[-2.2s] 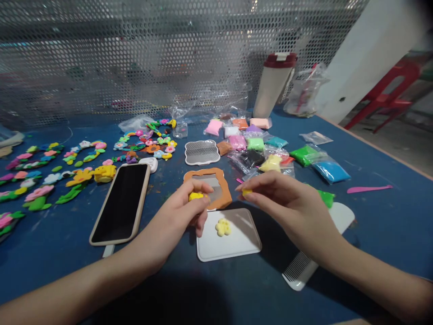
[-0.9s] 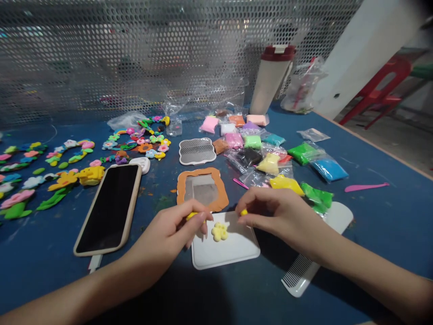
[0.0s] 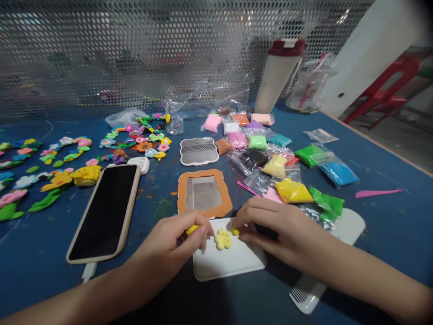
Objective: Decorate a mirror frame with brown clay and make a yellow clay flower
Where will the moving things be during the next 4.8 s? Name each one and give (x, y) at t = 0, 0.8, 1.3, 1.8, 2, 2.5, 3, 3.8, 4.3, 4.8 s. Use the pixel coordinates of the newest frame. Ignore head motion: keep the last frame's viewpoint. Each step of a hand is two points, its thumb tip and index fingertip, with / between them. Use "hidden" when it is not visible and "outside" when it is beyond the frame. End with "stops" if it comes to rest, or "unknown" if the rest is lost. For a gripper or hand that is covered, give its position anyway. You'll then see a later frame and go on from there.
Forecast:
small yellow clay petal: (235, 232) (236, 233) (236, 233) (236, 233) (236, 233) (236, 233) (236, 233) (236, 233) (236, 233) (246, 227)
thin pink sculpting tool: (248, 189) (248, 189) (248, 189) (252, 191) (253, 191) (281, 218) (308, 256) (282, 237) (278, 232) (289, 225)
left hand: (209, 228)/(210, 246) (211, 230)/(212, 237) (211, 234)/(212, 241) (209, 231)/(210, 241) (209, 233)/(212, 241) (218, 252)/(221, 229) (216, 270)/(212, 235) (217, 269)/(196, 257) (217, 268)/(196, 258) (217, 267)/(199, 255)
right hand: (245, 234)/(234, 236) (265, 198)/(268, 201) (270, 199)/(265, 200) (265, 196)/(262, 200) (265, 198)/(263, 203) (266, 205)/(260, 208) (277, 247)/(269, 249) (268, 234)/(263, 238) (265, 231)/(259, 235) (274, 224)/(272, 231)

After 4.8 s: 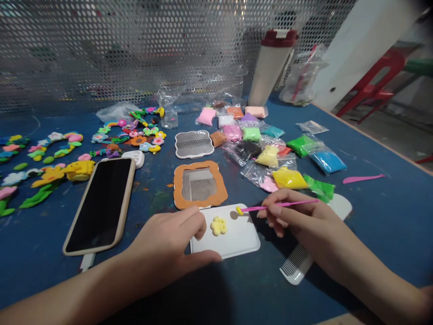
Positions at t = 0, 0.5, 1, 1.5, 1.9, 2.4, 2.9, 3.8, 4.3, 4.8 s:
yellow clay lump: hidden (184, 223) (176, 217) (175, 213) (174, 219) (176, 217) (172, 211) (176, 217) stops
small yellow clay petal: (239, 211) (216, 222) (208, 216) (206, 211) (209, 211) (213, 212) (205, 209) (208, 218) stops
thin pink sculpting tool: (279, 205) (278, 231) (292, 220) (274, 222) stops
left hand: (213, 250)/(195, 240) (216, 223)/(216, 231) (208, 212)/(209, 229) (205, 205)/(211, 220) (205, 218)/(214, 226) (209, 211)/(215, 222) (204, 208)/(201, 222) (207, 217)/(204, 231) (208, 220)/(205, 234) (206, 220)/(206, 232)
right hand: (265, 206)/(264, 213) (258, 233)/(249, 235) (269, 220)/(262, 220) (288, 217)/(258, 210) (210, 229)/(191, 216) (219, 215)/(209, 210) (221, 232)/(212, 208) (222, 231)/(215, 221) (215, 238)/(207, 216) (213, 235)/(207, 220)

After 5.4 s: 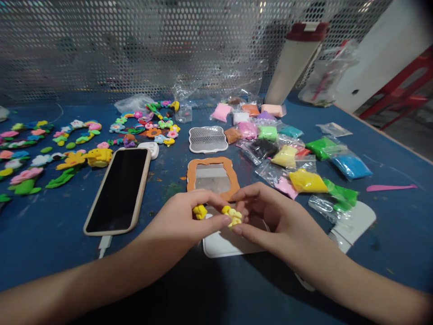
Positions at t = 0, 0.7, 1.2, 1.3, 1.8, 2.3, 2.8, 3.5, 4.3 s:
yellow clay lump: (200, 212) (198, 210) (206, 194) (210, 195) (232, 205) (207, 172) (217, 189) (238, 201) (226, 190)
small yellow clay petal: hidden hidden hidden hidden hidden (276, 185) (269, 183) (253, 202) (251, 180)
left hand: (231, 216)/(232, 213) (224, 206)/(224, 212) (231, 192)/(226, 197) (247, 196)/(237, 203) (255, 212)/(246, 221) (229, 179)/(227, 187) (235, 188)/(231, 205) (240, 194)/(238, 226) (227, 185)/(226, 205)
right hand: (233, 223)/(231, 205) (244, 219)/(240, 221) (261, 206)/(251, 198) (252, 214)/(249, 201) (257, 213)/(239, 208) (268, 188)/(269, 197) (266, 185)/(267, 180) (247, 208)/(241, 202) (263, 183)/(255, 184)

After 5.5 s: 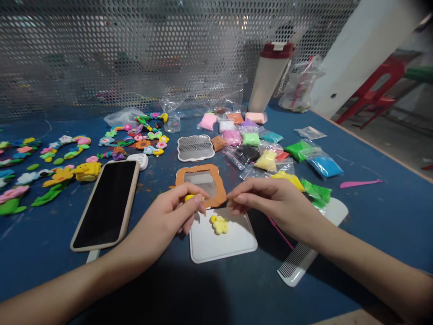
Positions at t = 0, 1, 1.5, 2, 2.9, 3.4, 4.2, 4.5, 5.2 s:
small yellow clay petal: hidden (235, 209) (234, 217) stops
thin pink sculpting tool: (275, 226) (275, 226) hidden hidden (250, 202) (246, 212) (245, 216) (250, 212) hidden
left hand: (205, 195)/(208, 203) (208, 196)/(203, 210) (206, 196)/(203, 211) (208, 196)/(204, 211) (210, 203)/(210, 211) (211, 202)/(211, 211) (210, 203)/(211, 210) (210, 203)/(210, 210) (222, 239)/(216, 206)
right hand: (234, 202)/(232, 205) (235, 212)/(235, 213) (234, 220)/(230, 222) (235, 224)/(227, 221) (263, 207)/(263, 214) (260, 212)/(254, 216) (259, 214)/(254, 222) (262, 209)/(260, 217) (241, 216)/(223, 218)

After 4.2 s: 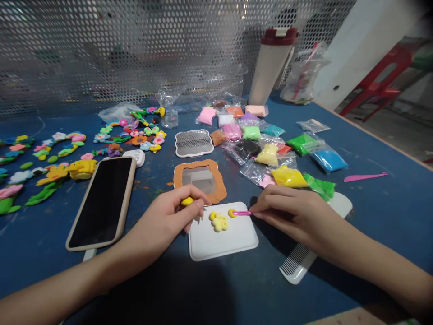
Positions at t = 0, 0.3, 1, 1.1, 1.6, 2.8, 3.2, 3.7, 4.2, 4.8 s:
yellow clay lump: (187, 201) (187, 201) hidden hidden hidden hidden (192, 213) (190, 217) (197, 196) (210, 217)
small yellow clay petal: (232, 213) (232, 213) (231, 215) (231, 215) (229, 207) (221, 208) (221, 207) (217, 212) stops
left hand: (208, 200)/(209, 207) (208, 200)/(209, 207) (221, 237)/(215, 203) (222, 238)/(215, 208) (222, 234)/(216, 215) (222, 233)/(213, 207) (217, 214)/(212, 218) (214, 218)/(206, 224) (206, 197)/(211, 205) (225, 226)/(225, 237)
right hand: (260, 211)/(255, 219) (264, 206)/(261, 214) (241, 213)/(222, 215) (241, 213)/(225, 218) (232, 209)/(223, 208) (217, 213)/(211, 207) (218, 212)/(215, 204) (222, 221)/(216, 213) (227, 211)/(220, 200) (223, 222)/(217, 222)

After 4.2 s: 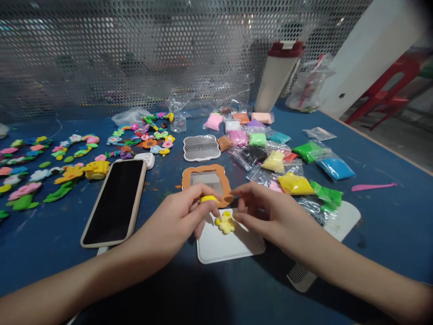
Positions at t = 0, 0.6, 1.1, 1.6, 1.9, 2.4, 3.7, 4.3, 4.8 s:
yellow clay lump: (209, 199) (222, 219) (201, 190) (201, 197) (202, 199) (202, 201) (204, 203) stops
small yellow clay petal: hidden hidden (255, 186) (260, 201) (256, 203) hidden (247, 215) stops
thin pink sculpting tool: hidden hidden (278, 211) hidden hidden hidden hidden (261, 204) (258, 201)
left hand: (218, 200)/(222, 207) (238, 228)/(237, 239) (212, 189)/(217, 195) (217, 197)/(215, 210) (219, 198)/(216, 213) (219, 198)/(215, 214) (222, 200)/(217, 217) stops
right hand: (237, 214)/(231, 203) (235, 225)/(229, 224) (255, 186)/(246, 186) (250, 208)/(253, 201) (251, 206)/(248, 202) (249, 205)/(249, 207) (245, 220)/(241, 220) (270, 204)/(270, 208) (266, 204)/(267, 211)

